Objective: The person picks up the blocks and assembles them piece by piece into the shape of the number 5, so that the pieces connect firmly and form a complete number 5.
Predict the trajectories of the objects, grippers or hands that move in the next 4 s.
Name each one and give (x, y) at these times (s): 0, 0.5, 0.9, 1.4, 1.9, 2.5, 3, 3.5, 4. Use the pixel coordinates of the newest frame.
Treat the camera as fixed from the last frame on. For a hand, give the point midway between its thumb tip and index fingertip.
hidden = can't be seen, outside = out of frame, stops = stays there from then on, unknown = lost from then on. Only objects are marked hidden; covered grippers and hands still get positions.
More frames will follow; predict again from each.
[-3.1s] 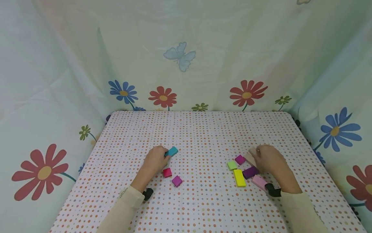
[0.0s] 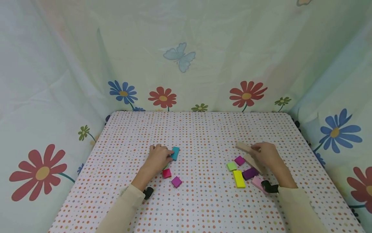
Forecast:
teal rectangular block: (175, 153) (178, 152) (180, 151) (182, 149) (184, 148) (187, 146) (187, 146) (188, 146) (191, 145)
long plain wooden block: (245, 148) (239, 147) (233, 146) (226, 144) (221, 144) (216, 143) (216, 143) (214, 142) (209, 142)
left hand: (182, 156) (185, 154) (187, 153) (189, 152) (191, 151) (194, 149) (195, 149) (196, 148) (199, 147)
right hand: (260, 149) (253, 149) (247, 148) (241, 148) (235, 147) (231, 146) (230, 145) (229, 145) (223, 144)

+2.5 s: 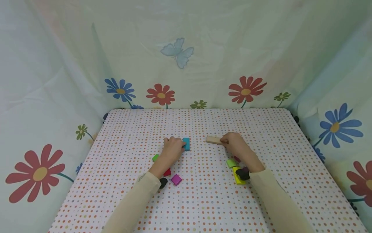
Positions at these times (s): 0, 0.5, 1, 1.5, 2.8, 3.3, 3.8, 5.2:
long plain wooden block: (216, 140) (215, 140) (213, 140) (208, 139) (205, 138) stops
green rectangular block: (157, 159) (157, 159) (157, 159) (157, 159) (157, 159) (157, 159) (157, 159) (165, 158)
long plain wooden block: (253, 159) (253, 159) (253, 159) (253, 159) (253, 159) (253, 159) (253, 159) (248, 153)
left hand: (194, 146) (194, 146) (195, 146) (198, 144) (200, 145) (188, 150) (176, 151) (173, 158)
right hand: (230, 143) (230, 142) (228, 142) (223, 141) (223, 137) (244, 143) (258, 151) (257, 153)

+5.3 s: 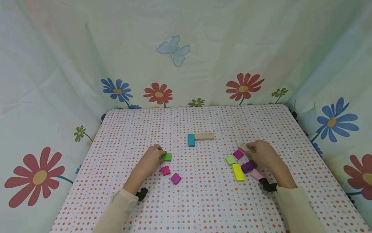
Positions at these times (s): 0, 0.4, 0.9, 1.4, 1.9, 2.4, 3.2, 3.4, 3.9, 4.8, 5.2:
green rectangular block: (166, 157) (171, 156) (176, 156) (175, 157) (178, 157) (183, 156) (190, 155) (191, 154) stops
long plain wooden block: (246, 150) (241, 146) (236, 144) (238, 145) (232, 143) (225, 145) (216, 148) (213, 149) (207, 151) stops
left hand: (174, 157) (180, 158) (183, 160) (181, 159) (184, 160) (189, 159) (197, 157) (198, 157) (199, 156) stops
right hand: (255, 148) (248, 144) (243, 142) (254, 145) (247, 143) (239, 144) (230, 146) (226, 147) (220, 149) stops

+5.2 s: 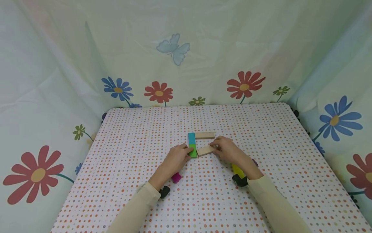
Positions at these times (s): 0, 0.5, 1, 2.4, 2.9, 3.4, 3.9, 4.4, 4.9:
light green square block: (231, 159) (231, 159) (231, 159) (230, 158) (228, 150) (226, 141) (222, 136) stops
right hand: (219, 148) (222, 147) (232, 149) (235, 161) (233, 151) (231, 142) (227, 137) stops

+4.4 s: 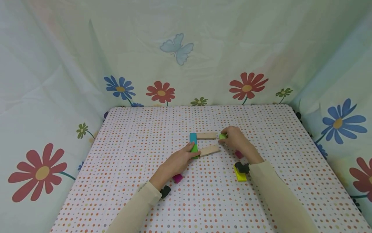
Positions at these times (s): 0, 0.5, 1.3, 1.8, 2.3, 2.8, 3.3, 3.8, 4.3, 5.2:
right hand: (228, 137) (229, 137) (227, 135) (228, 135) (231, 133) (242, 139) (249, 150) (249, 154) (249, 155) (243, 149)

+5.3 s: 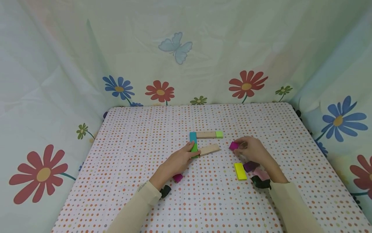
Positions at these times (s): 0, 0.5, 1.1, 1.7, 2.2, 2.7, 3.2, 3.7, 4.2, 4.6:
magenta square block: (234, 146) (227, 146) (223, 146) stops
yellow rectangular block: (241, 171) (241, 171) (241, 171) (241, 171) (241, 171) (241, 171) (240, 171) (234, 168) (230, 165) (230, 165)
right hand: (242, 147) (236, 147) (232, 147) (231, 146) (236, 148) (243, 164) (245, 174) (239, 170) (236, 166) (240, 170)

